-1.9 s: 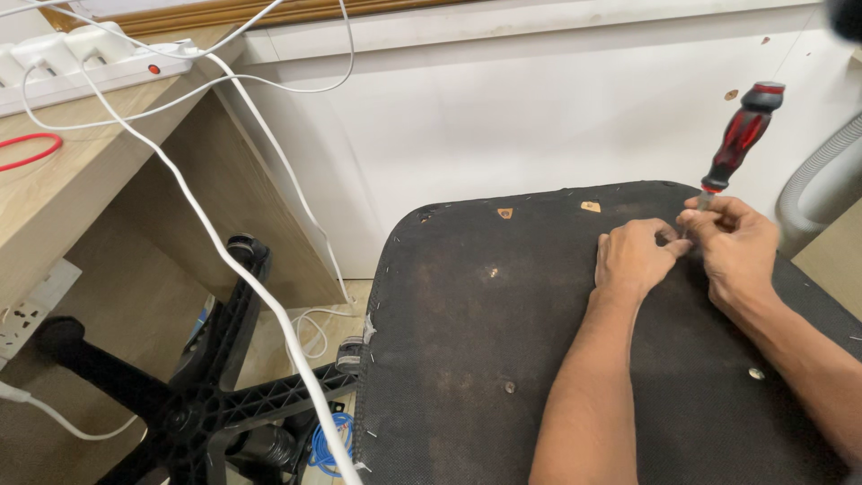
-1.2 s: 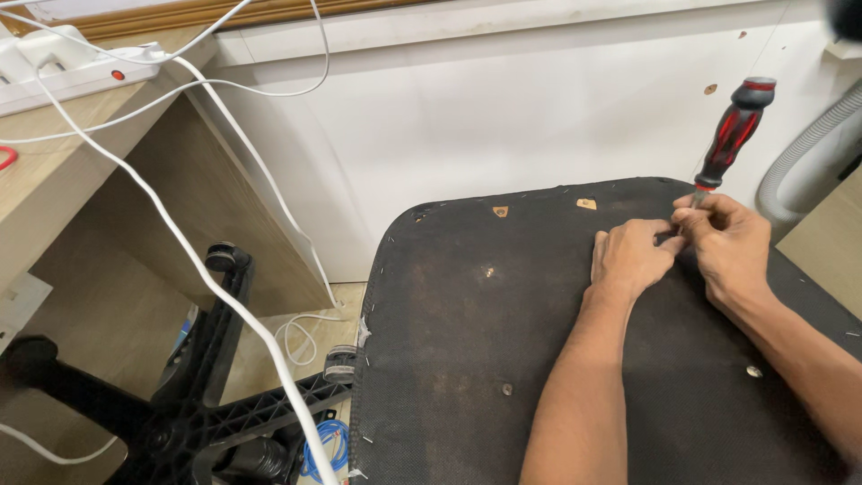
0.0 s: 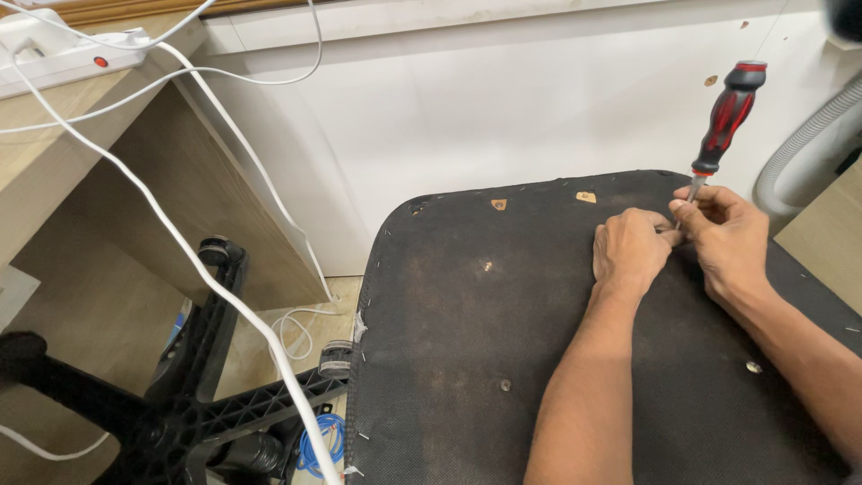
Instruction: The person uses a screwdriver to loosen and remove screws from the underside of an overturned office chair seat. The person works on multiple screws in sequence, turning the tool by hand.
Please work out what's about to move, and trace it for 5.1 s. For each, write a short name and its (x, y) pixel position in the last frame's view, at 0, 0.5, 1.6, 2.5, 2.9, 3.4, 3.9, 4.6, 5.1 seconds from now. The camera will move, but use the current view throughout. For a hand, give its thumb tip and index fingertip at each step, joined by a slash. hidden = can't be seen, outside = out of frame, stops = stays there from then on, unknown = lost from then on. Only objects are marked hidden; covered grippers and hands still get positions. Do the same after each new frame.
red and black screwdriver: (721, 131) (738, 132) (698, 139) (657, 179) (651, 177) (655, 176) stops
left hand: (686, 234)/(672, 239) (682, 239)/(675, 237) (675, 214)/(662, 240) (658, 221)/(646, 244) (653, 218)/(645, 244) (656, 217)/(648, 245) stops
right hand: (677, 204)/(679, 197) (683, 199)/(682, 196) (689, 194)/(674, 193) (676, 245)/(666, 233) (689, 252)/(665, 232) (691, 246)/(667, 225) (684, 246)/(674, 230) (679, 240)/(674, 217) (677, 248)/(683, 238)

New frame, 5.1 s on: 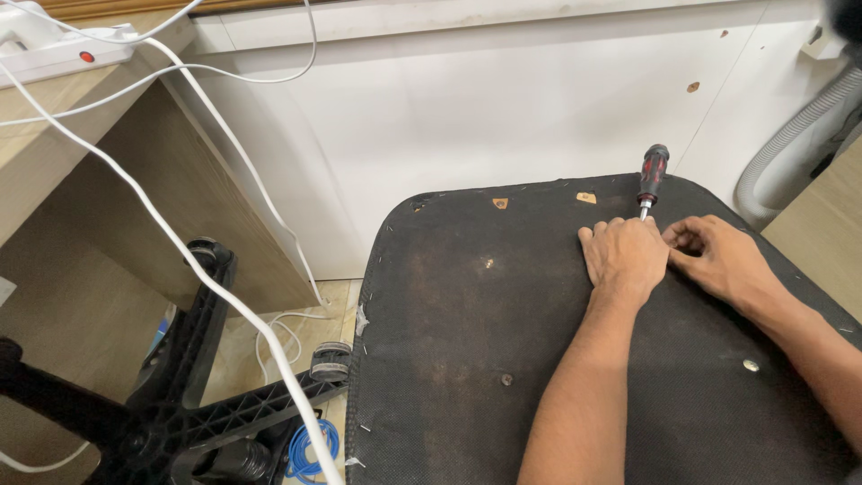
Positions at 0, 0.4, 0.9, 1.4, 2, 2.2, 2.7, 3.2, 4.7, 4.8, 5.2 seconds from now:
red and black screwdriver: (651, 182) (651, 182) (654, 182) (653, 183) (652, 183) (652, 182) (652, 182) (651, 183) (533, 167) (546, 166) (613, 164)
black office chair seat: (603, 344) (603, 344) (603, 344) (603, 344) (603, 344) (603, 344) (603, 344) (603, 344) hidden (625, 354) (647, 347)
left hand: (653, 222)/(642, 249) (653, 222)/(642, 249) (655, 223)/(644, 251) (654, 223)/(644, 251) (654, 222)/(645, 250) (655, 223)/(645, 251) (654, 223)/(645, 251) (654, 223)/(645, 252) (547, 210)/(551, 231) (559, 212)/(565, 238) (620, 210)/(621, 239)
right hand: (667, 253)/(672, 244) (669, 248)/(667, 228) (670, 249)/(673, 232) (669, 248)/(676, 230) (676, 253)/(666, 232) (675, 249)/(679, 241) (677, 248)/(665, 231) (685, 240)/(671, 230) unknown

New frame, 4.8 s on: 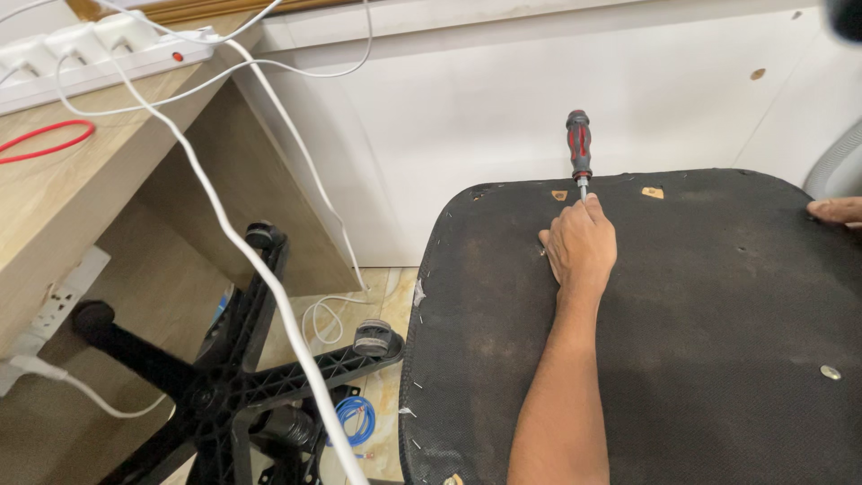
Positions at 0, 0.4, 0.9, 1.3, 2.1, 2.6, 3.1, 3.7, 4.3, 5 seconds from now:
red and black screwdriver: (580, 154) (651, 151) (717, 157) (696, 140) (616, 137) stops
black office chair seat: (657, 342) (679, 338) (709, 349) (722, 346) stops
small metal screw: (541, 252) (541, 252) (541, 252) (574, 242) (646, 219) hidden hidden hidden hidden hidden
left hand: (592, 199)/(598, 225) (656, 197)/(656, 227) (714, 203)/(709, 233) (688, 188)/(685, 217) (621, 185)/(625, 208) stops
right hand: (821, 193)/(816, 205) outside/(857, 233) outside outside (643, 231)/(642, 222) (640, 227)/(652, 232) (643, 230)/(650, 228) (639, 229)/(643, 215) (643, 227)/(648, 229) (644, 231)/(646, 229)

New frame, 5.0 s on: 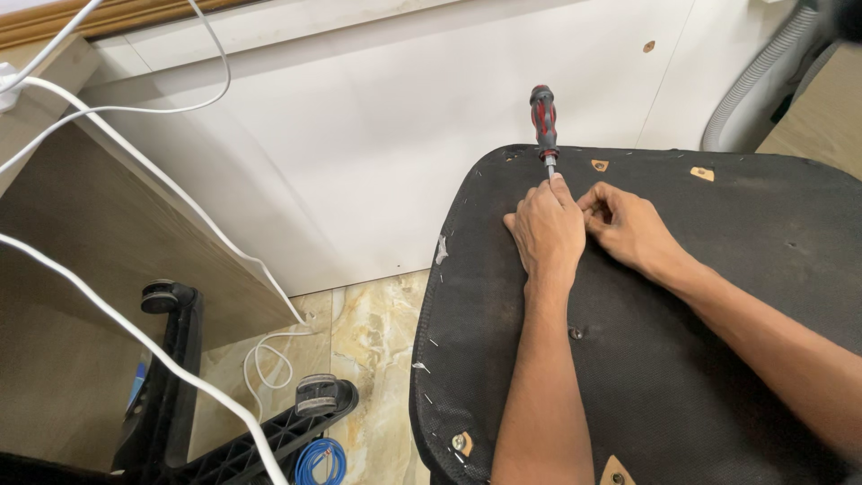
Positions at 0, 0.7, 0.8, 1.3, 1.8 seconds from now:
red and black screwdriver: (545, 131) (546, 131) (548, 133) (557, 121) (633, 102)
left hand: (558, 179)/(565, 201) (558, 180)/(564, 200) (558, 180)/(565, 200) (559, 174)/(568, 196) (601, 176)/(594, 189)
right hand: (582, 219)/(584, 215) (582, 218)/(586, 218) (578, 216)/(585, 216) (619, 165)/(591, 179) (610, 150)/(599, 150)

